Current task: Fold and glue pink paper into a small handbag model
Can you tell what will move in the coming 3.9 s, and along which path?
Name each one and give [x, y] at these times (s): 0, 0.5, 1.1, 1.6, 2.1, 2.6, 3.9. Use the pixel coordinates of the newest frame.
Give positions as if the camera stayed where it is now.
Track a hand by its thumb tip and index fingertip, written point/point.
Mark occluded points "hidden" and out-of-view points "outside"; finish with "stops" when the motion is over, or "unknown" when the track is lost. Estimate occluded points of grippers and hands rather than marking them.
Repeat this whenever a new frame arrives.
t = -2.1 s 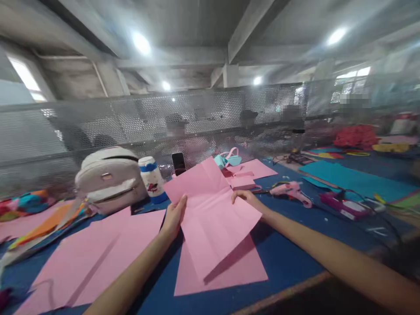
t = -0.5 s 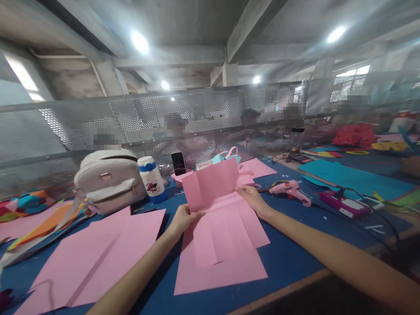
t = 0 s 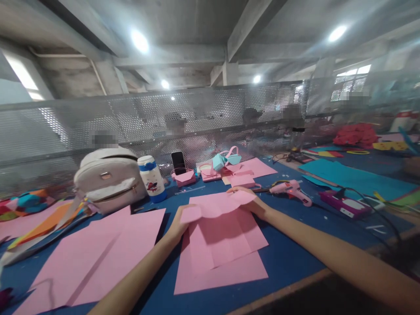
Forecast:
creased pink paper sheet: [221, 221] [215, 215] [218, 217] [217, 215] [215, 211] [217, 206] [215, 209]
left hand: [199, 204]/[201, 208] [195, 196]/[201, 202] [197, 200]/[202, 203] [190, 197]/[194, 200] [198, 200]/[192, 190] [201, 202]/[200, 198] [199, 205]/[199, 205]
right hand: [229, 202]/[228, 194] [229, 196]/[232, 198] [228, 203]/[226, 202] [230, 193]/[230, 196] [230, 196]/[228, 193] [233, 190]/[232, 194] [230, 203]/[230, 195]

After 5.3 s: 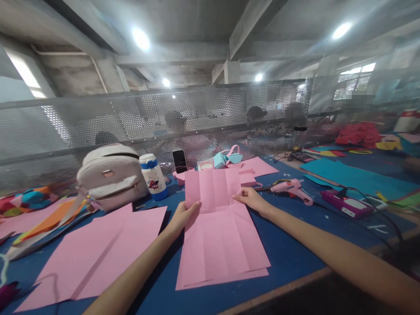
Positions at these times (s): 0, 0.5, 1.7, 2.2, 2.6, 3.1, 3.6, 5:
creased pink paper sheet: [219, 224] [220, 220] [224, 221] [226, 226] [229, 236] [219, 235] [222, 225] [220, 230]
left hand: [199, 200]/[199, 200] [201, 205]/[200, 207] [195, 217]/[207, 207] [208, 207]/[209, 211] [211, 208]/[209, 217] [205, 203]/[203, 208] [200, 200]/[199, 202] [202, 200]/[198, 207]
right hand: [230, 196]/[236, 198] [232, 198]/[232, 194] [234, 188]/[232, 187] [235, 195]/[231, 190] [220, 206]/[219, 207] [220, 204]/[221, 209] [233, 189]/[237, 193] [226, 200]/[229, 200]

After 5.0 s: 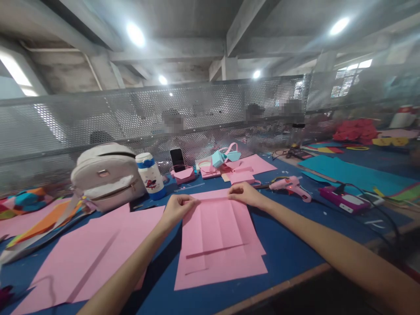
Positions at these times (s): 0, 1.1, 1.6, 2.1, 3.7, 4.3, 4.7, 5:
creased pink paper sheet: [219, 229] [231, 244] [229, 240] [219, 202] [215, 212] [218, 215] [215, 205] [213, 209]
left hand: [200, 199]/[196, 206] [210, 208]/[208, 214] [205, 202]/[202, 210] unknown
right hand: [225, 198]/[228, 198] [220, 208]/[223, 209] [222, 204]/[225, 208] [230, 183]/[229, 184] [227, 196]/[223, 195] [227, 194]/[229, 195] [229, 190]/[226, 188] [229, 188]/[226, 186]

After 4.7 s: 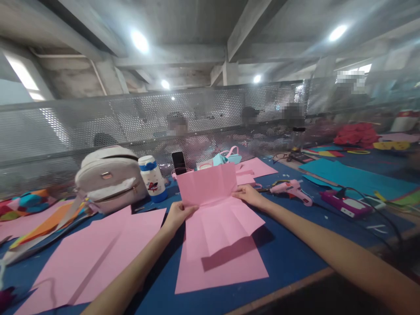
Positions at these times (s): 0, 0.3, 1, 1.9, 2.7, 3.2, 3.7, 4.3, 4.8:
creased pink paper sheet: [216, 208] [214, 212] [216, 214] [220, 216] [220, 215] [220, 216] [218, 213] [212, 208] [211, 214]
left hand: [196, 204]/[196, 204] [190, 199]/[191, 197] [188, 201]/[195, 199] [201, 205]/[200, 199] [205, 207]/[200, 203] [199, 201]/[198, 208] [194, 197]/[197, 199] [201, 198]/[208, 195] [209, 209]/[213, 209]
right hand: [229, 193]/[227, 191] [230, 191]/[226, 189] [230, 192]/[238, 188] [228, 194]/[230, 189] [229, 193]/[230, 188] [229, 193]/[233, 189] [229, 192]/[230, 181] [210, 202]/[207, 194] [213, 205]/[211, 209]

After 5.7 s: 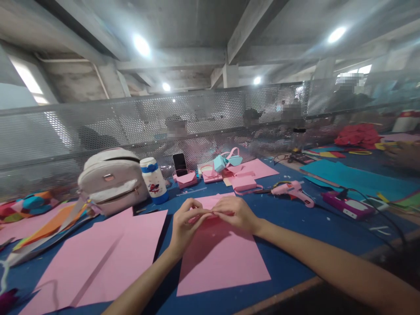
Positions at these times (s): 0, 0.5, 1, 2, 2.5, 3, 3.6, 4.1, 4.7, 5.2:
creased pink paper sheet: [211, 220] [211, 217] [207, 212] [201, 203] [205, 205] [207, 207] [206, 218] [209, 219] [211, 224] [211, 225]
left hand: [210, 212]/[214, 210] [210, 210]/[211, 211] [199, 202]/[200, 207] [180, 189]/[180, 194] [186, 193]/[185, 190] [189, 196]/[191, 197] [204, 204]/[208, 203] [203, 204]/[208, 203] [209, 210]/[210, 218] [206, 209]/[209, 215]
right hand: [214, 213]/[209, 216] [215, 210]/[212, 213] [217, 204]/[216, 206] [222, 193]/[221, 194] [225, 188]/[224, 186] [225, 187]/[224, 186] [217, 201]/[218, 202] [219, 197]/[220, 199] [215, 208]/[217, 204] [216, 205]/[219, 209]

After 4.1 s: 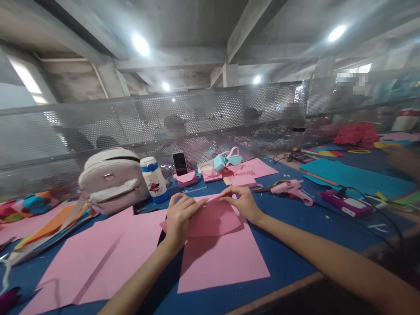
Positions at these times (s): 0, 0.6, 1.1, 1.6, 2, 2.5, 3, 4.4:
creased pink paper sheet: [209, 217] [210, 222] [211, 223] [211, 220] [210, 229] [212, 224] [218, 200] [208, 194]
left hand: [203, 203]/[208, 201] [209, 208]/[210, 216] [206, 208]/[209, 213] [203, 205]/[205, 210] [210, 209]/[210, 217] [207, 207]/[208, 213] [198, 201]/[199, 206] [202, 213]/[216, 204]
right hand: [219, 196]/[220, 198] [215, 206]/[217, 203] [216, 204]/[219, 207] [220, 193]/[219, 192] [212, 209]/[216, 213] [215, 204]/[218, 208] [234, 175]/[234, 179] [224, 192]/[218, 194]

